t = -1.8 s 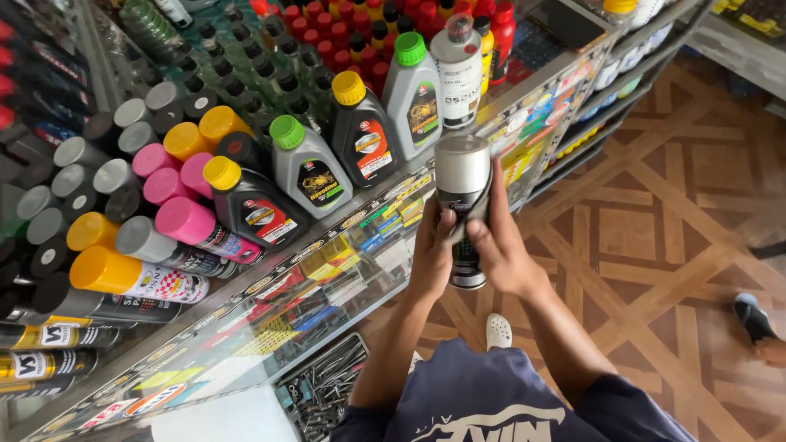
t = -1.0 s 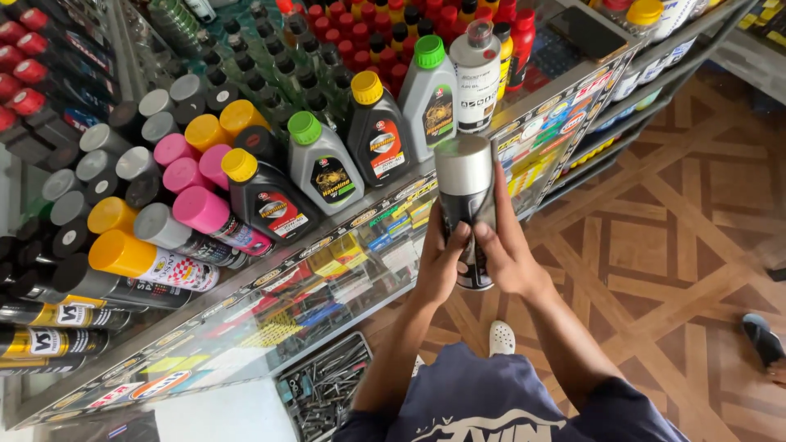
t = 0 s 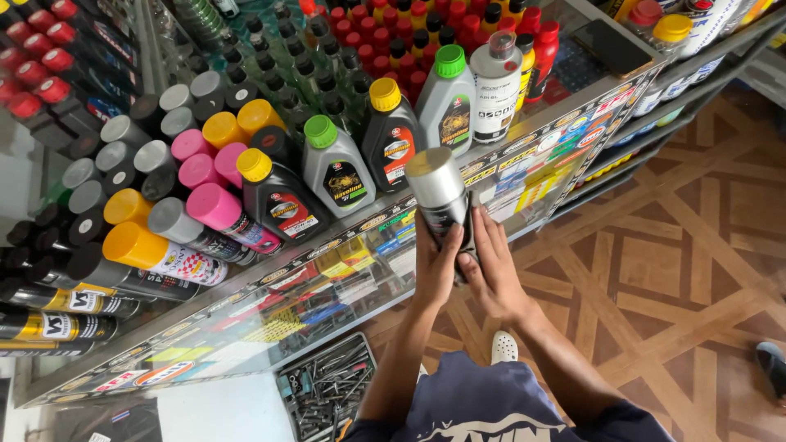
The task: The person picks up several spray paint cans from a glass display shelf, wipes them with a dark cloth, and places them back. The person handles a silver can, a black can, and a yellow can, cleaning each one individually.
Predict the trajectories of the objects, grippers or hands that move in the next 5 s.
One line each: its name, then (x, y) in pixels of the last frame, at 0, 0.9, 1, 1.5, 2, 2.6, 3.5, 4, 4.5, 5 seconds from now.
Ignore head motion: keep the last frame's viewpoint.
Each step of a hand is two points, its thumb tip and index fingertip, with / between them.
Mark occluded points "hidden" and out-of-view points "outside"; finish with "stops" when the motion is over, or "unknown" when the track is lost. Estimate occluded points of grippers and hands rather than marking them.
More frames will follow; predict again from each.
silver-capped spray paint can: (445, 211) (446, 225) (431, 225) (431, 242) (429, 247) (438, 244) (453, 234) (450, 244) (461, 245) (452, 239)
dark wiping cloth: (470, 233) (473, 230) (469, 252) (469, 291) (471, 284) (488, 273) (489, 275) (503, 280) (505, 270) (509, 242)
left hand: (465, 231)/(432, 195) (471, 234)/(453, 211) (456, 231)/(435, 236) (464, 242)/(430, 218) (457, 250)/(431, 228) (464, 248)/(437, 227) (479, 233)/(449, 214) (476, 239)/(441, 226) (488, 242)/(453, 229) (483, 242)/(443, 226)
right hand: (460, 256)/(473, 206) (464, 260)/(472, 197) (466, 271)/(469, 220) (473, 285)/(461, 269) (499, 292)/(456, 257) (528, 278)/(475, 250) (520, 275)/(473, 249) (516, 280)/(475, 265) (505, 254)/(486, 260) (526, 239)/(512, 225)

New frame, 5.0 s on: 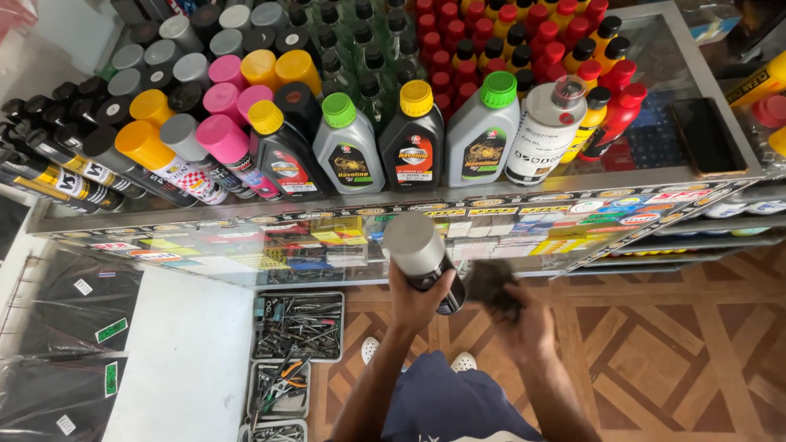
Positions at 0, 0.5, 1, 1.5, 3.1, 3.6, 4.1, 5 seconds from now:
silver-capped spray paint can: (425, 260) (407, 271) (254, 236) (116, 221) outside outside outside (174, 21)
dark wiping cloth: (491, 285) (407, 206) (330, 207) (202, 181) hidden hidden outside hidden
left hand: (453, 277)/(423, 243) (431, 310)/(432, 259) (268, 266)/(285, 207) (192, 251)/(212, 223) outside outside outside (168, 30)/(156, 4)
right hand: (509, 290)/(503, 270) (424, 285)/(428, 169) (302, 264)/(307, 209) (183, 268)/(167, 214) unknown

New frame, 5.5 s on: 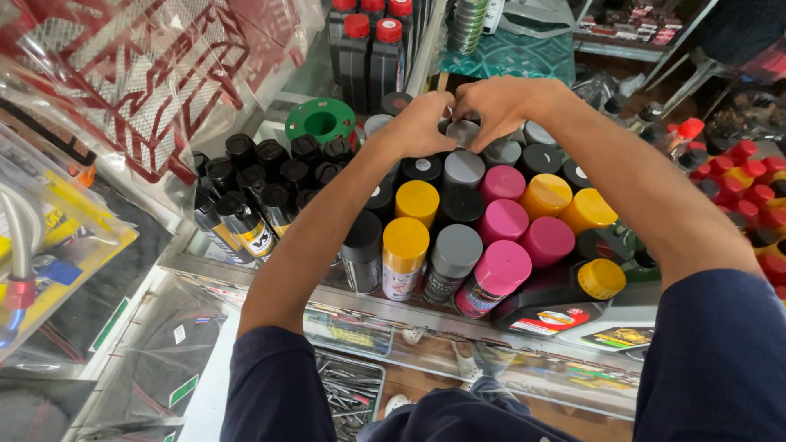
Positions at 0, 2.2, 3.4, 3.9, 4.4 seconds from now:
silver-capped spray paint can: (462, 135) hidden (528, 192) stops
black-capped spray paint can: hidden (553, 126) outside outside outside
left hand: (452, 140)/(452, 119) (573, 167)/(560, 84) outside outside outside

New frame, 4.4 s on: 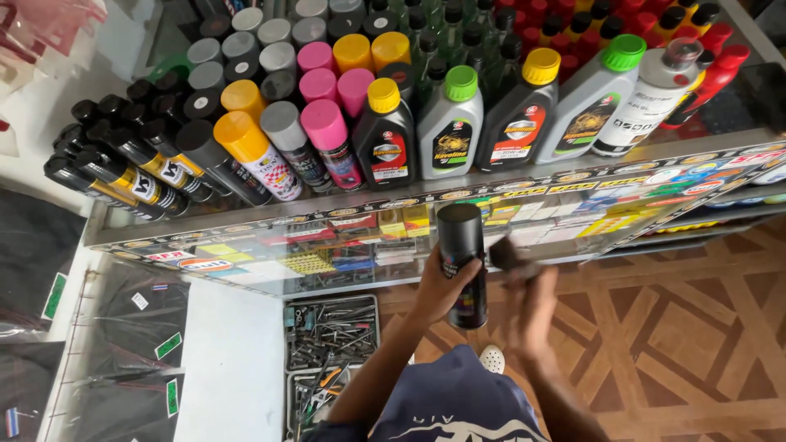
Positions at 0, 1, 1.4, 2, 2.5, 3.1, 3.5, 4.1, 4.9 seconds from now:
black-capped spray paint can: (463, 264) (461, 242) (478, 260) (491, 248) (503, 251) (500, 241) (491, 233) (498, 244) (503, 248)
dark wiping cloth: (507, 258) (488, 267) (496, 268) (499, 260) (518, 252) (514, 229) (502, 262) (507, 268) (517, 229)
left hand: (486, 265)/(471, 247) (454, 235)/(467, 221) (481, 262)/(474, 233) (485, 243)/(488, 217) (494, 246)/(505, 227) (478, 220)/(498, 214) (509, 241)/(488, 209) (512, 248)/(493, 222) (499, 237)/(497, 213)
right hand: (513, 271)/(525, 258) (475, 318)/(471, 274) (493, 280)/(502, 237) (486, 274)/(519, 225) (504, 261)/(537, 214) (501, 240)/(532, 190) (491, 267)/(524, 216) (502, 272)/(528, 222) (509, 243)/(533, 192)

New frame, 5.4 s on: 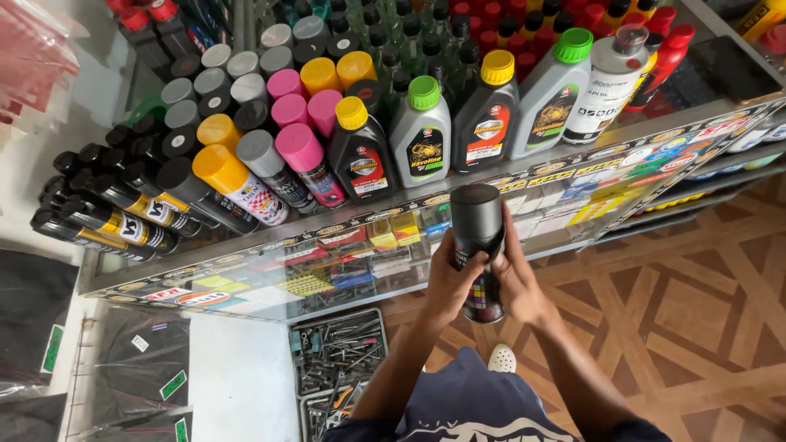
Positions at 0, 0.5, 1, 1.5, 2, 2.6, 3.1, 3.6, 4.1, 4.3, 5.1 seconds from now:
black-capped spray paint can: (479, 252) (456, 243) (432, 239) (442, 244) (430, 244) (424, 239) (477, 256) (463, 251) (482, 270) (475, 277) (462, 271)
dark wiping cloth: (499, 252) (471, 275) (476, 261) (490, 295) (471, 297) (479, 302) (507, 216) (488, 237) (487, 227) (504, 232) (491, 248)
left hand: (491, 254)/(479, 230) (471, 241)/(454, 217) (461, 234)/(437, 222) (473, 247)/(449, 222) (455, 244)/(432, 222) (452, 240)/(429, 217) (507, 283)/(483, 240) (490, 278)/(447, 231) (511, 292)/(478, 246) (504, 307)/(481, 259) (486, 292)/(464, 256)
right hand: (490, 257)/(500, 206) (470, 275)/(481, 223) (475, 282)/(482, 240) (515, 297)/(483, 272) (500, 308)/(462, 277) (502, 294)/(488, 271) (480, 250)/(474, 221) (464, 293)/(485, 209) (477, 251)/(471, 223) (480, 265)/(487, 230) (492, 243)/(487, 233)

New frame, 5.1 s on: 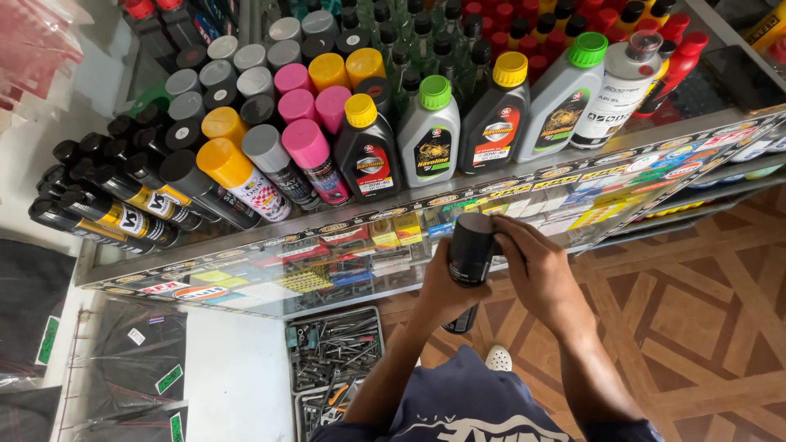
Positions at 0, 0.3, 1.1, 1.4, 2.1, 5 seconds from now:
black-capped spray paint can: (467, 268) (458, 262) (459, 225) (519, 236) (484, 232) (233, 5)
dark wiping cloth: (497, 244) (499, 264) (503, 304) (579, 237) (520, 250) hidden
left hand: (491, 289)/(469, 252) (483, 279)/(460, 245) (500, 245)/(470, 206) (547, 269)/(527, 223) (519, 255)/(486, 214) (248, 12)/outside
right hand: (498, 239)/(494, 230) (519, 296)/(516, 300) (512, 282)/(498, 264) (555, 267)/(595, 212) (510, 271)/(515, 226) unknown

